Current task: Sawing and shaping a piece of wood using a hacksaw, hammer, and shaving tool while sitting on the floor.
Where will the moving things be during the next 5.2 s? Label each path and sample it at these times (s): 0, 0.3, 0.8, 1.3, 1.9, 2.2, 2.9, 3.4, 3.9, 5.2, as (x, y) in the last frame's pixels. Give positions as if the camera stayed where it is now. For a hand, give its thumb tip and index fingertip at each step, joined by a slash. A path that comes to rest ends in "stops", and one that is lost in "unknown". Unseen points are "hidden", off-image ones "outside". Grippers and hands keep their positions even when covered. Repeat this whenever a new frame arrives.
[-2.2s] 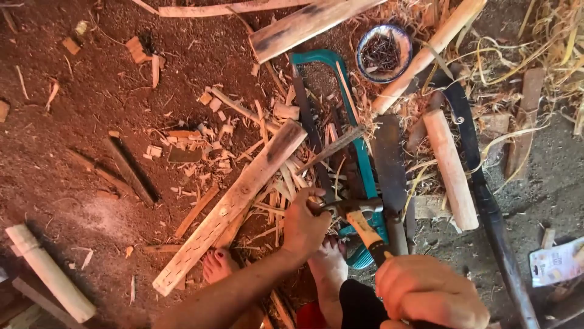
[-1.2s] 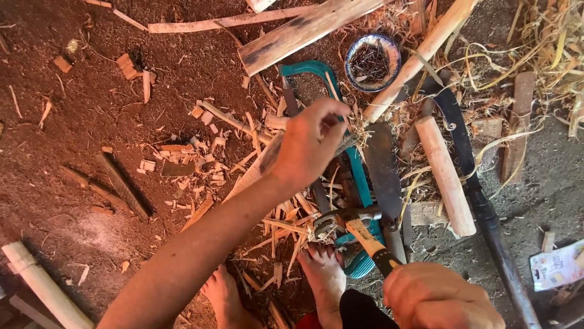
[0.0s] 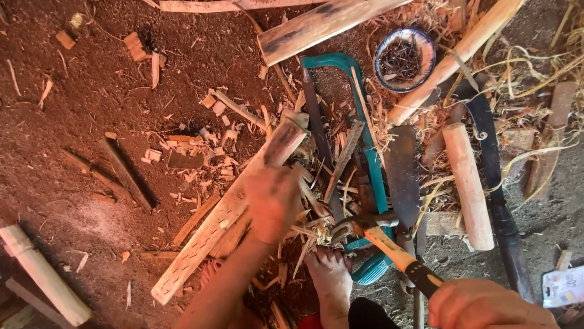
claw hammer with wooden handle and black grip: (412, 268) (411, 265) (421, 274) (445, 279) (451, 273) (453, 266) (444, 263) (440, 255) (455, 252) (455, 263)
small metal nail: hidden hidden hidden (319, 167) (404, 89) (401, 82) hidden hidden hidden hidden
left hand: (294, 170)/(303, 163) (307, 164)/(306, 156) (306, 174)/(305, 166) (309, 177)/(315, 165) (397, 97)/(394, 99) (392, 85)/(391, 84) (356, 105)/(366, 95) (368, 97)/(370, 99) (367, 103)/(368, 101) (330, 178)/(336, 173)
right hand: (473, 320)/outside (470, 314)/outside outside outside outside outside outside (496, 315)/outside (530, 317)/(520, 325) (473, 313)/(473, 306)

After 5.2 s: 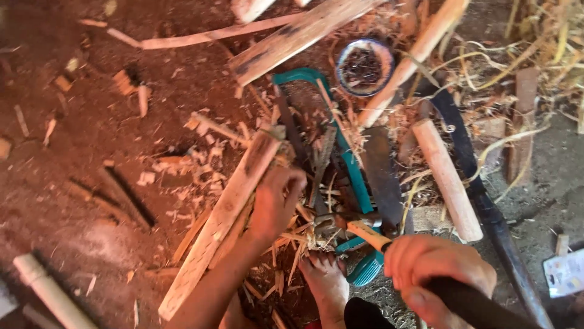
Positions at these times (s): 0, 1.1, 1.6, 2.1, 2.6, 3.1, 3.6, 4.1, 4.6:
claw hammer with wooden handle and black grip: (392, 250) (188, 281) (117, 277) (101, 257) (240, 172) outside outside outside (369, 296)
wooden plank studded with nails: (222, 223) (205, 217) (223, 191) (218, 190) (227, 190) (221, 197) stops
left hand: (300, 184)/(304, 178) (157, 295)/(143, 281) (171, 268)/(165, 255) (153, 277)/(146, 263) (152, 284)/(140, 273) (180, 284)/(200, 272) (217, 309)/(221, 312) (303, 114)/(300, 108) (212, 228)/(193, 199)
right hand: (407, 296)/(411, 290) (174, 279)/(184, 277) (103, 271)/(126, 279) (94, 261)/(108, 251) (222, 123)/(241, 158) outside outside outside (373, 281)/(376, 297)

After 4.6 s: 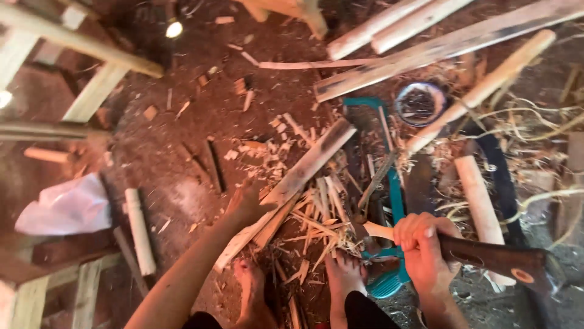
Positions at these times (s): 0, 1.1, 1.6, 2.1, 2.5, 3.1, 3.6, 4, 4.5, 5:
claw hammer with wooden handle and black grip: (415, 239) (229, 220) (238, 212) (237, 210) (318, 151) (329, 220) (422, 249) (439, 241) (319, 242) (219, 236)
wooden plank studded with nails: (286, 190) (286, 199) (285, 203) (279, 202) (272, 198) (269, 212) (269, 212) (269, 212) (287, 205) (298, 197)
left hand: (273, 208)/(263, 182) (275, 217)/(265, 198) (274, 215)/(264, 200) (270, 216)/(258, 199) (265, 212)/(254, 195) (291, 220)/(302, 215) (347, 186)/(346, 203) (368, 141)/(369, 138) (236, 270)/(208, 250) (242, 259)/(226, 242)
right hand: (419, 229)/(421, 239) (211, 247)/(227, 234) (236, 219)/(239, 212) (232, 223)/(240, 215) (319, 109)/(326, 130) (357, 220)/(357, 215) (423, 262)/(423, 262) (443, 242)/(442, 246) (318, 248)/(320, 247) (194, 252)/(217, 254)

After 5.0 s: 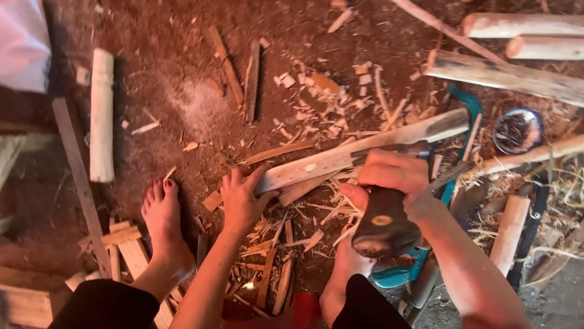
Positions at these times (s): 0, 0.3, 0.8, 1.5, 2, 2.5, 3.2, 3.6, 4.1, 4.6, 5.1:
claw hammer with wooden handle and black grip: (391, 181) (348, 187) (384, 163) (473, 202) (501, 258) (512, 263) (516, 251) (497, 261) (494, 262) (482, 251) (479, 243)
wooden plank studded with nails: (358, 154) (363, 150) (361, 148) (340, 153) (340, 153) (340, 153) (340, 153) (340, 153) (340, 153) (344, 148) (312, 132)
left hand: (276, 191)/(266, 166) (279, 191)/(270, 162) (280, 181)/(272, 158) (351, 178)/(361, 181) (378, 218)/(387, 215) (369, 199)/(370, 191) (399, 201)/(392, 190) (406, 220)/(404, 209) (402, 222)/(404, 200) (344, 171)/(335, 133) (310, 154)/(300, 125)
right hand: (351, 186)/(356, 195) (305, 185)/(324, 192) (360, 167)/(369, 162) (555, 195)/(530, 200) (549, 291)/(519, 280) (559, 294)/(535, 284) (558, 282)/(534, 275) (511, 306)/(499, 292) (507, 305)/(499, 292) (493, 286)/(491, 279) (496, 279)/(496, 271)

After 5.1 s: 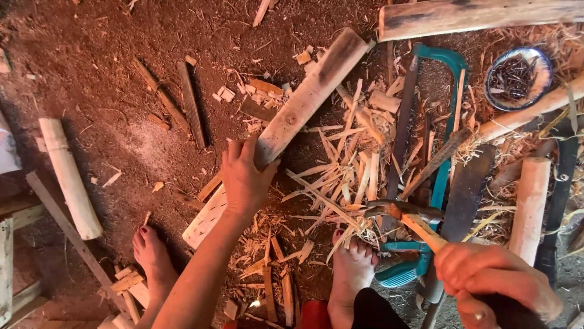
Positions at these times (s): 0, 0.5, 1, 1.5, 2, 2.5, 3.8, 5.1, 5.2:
claw hammer with wooden handle and black grip: (447, 252) (455, 248) (467, 243) (474, 239) (469, 233) (496, 235) (500, 238) (449, 242) (445, 240)
wooden plank studded with nails: (276, 138) (276, 143) (276, 143) (276, 143) (276, 143) (276, 143) (281, 143) (272, 165) (275, 166)
left hand: (276, 163)/(256, 136) (334, 175)/(332, 159) (341, 169)/(340, 157) (348, 142)/(344, 134) (357, 143)/(365, 126) (336, 136)/(345, 132) (297, 162)/(274, 125) (278, 212)/(295, 200) (281, 203)/(301, 191)
right hand: (467, 298)/(469, 286) (482, 286)/(491, 277) (521, 285)/(520, 266) (541, 279)/(524, 264) (516, 267)/(520, 251) (554, 269)/(547, 256) (571, 280)/(556, 260) (473, 270)/(460, 254) (455, 247)/(451, 245)

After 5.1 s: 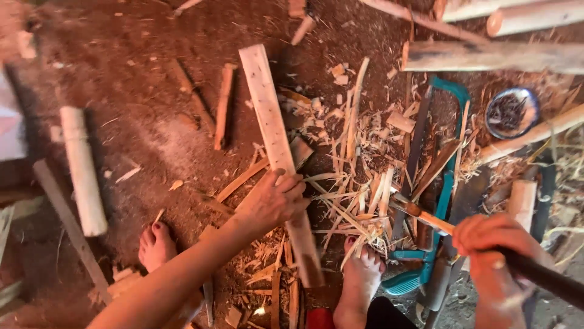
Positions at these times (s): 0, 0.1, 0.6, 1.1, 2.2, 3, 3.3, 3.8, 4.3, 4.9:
claw hammer with wooden handle and black grip: (465, 235) (460, 234) (386, 180) (406, 176) (211, 176) (269, 265) outside outside (474, 253) (486, 233)
wooden plank studded with nails: (282, 164) (284, 165) (264, 122) (269, 105) (260, 132) stops
left hand: (286, 211)/(304, 200) (288, 203)/(309, 191) (284, 206)/(282, 178) (295, 187)/(297, 179) (284, 189)/(278, 175) (279, 191)/(275, 173) (295, 188)/(288, 172) (373, 225)/(377, 231) (382, 182)/(384, 184) (386, 232)/(388, 224)
right hand: (491, 259)/(474, 247) (469, 241)/(465, 239) (358, 178)/(362, 178) (350, 179)/(388, 160) (179, 114)/(197, 154) (267, 278)/(271, 277) outside outside (484, 229)/(477, 232) (556, 98)/(533, 98)

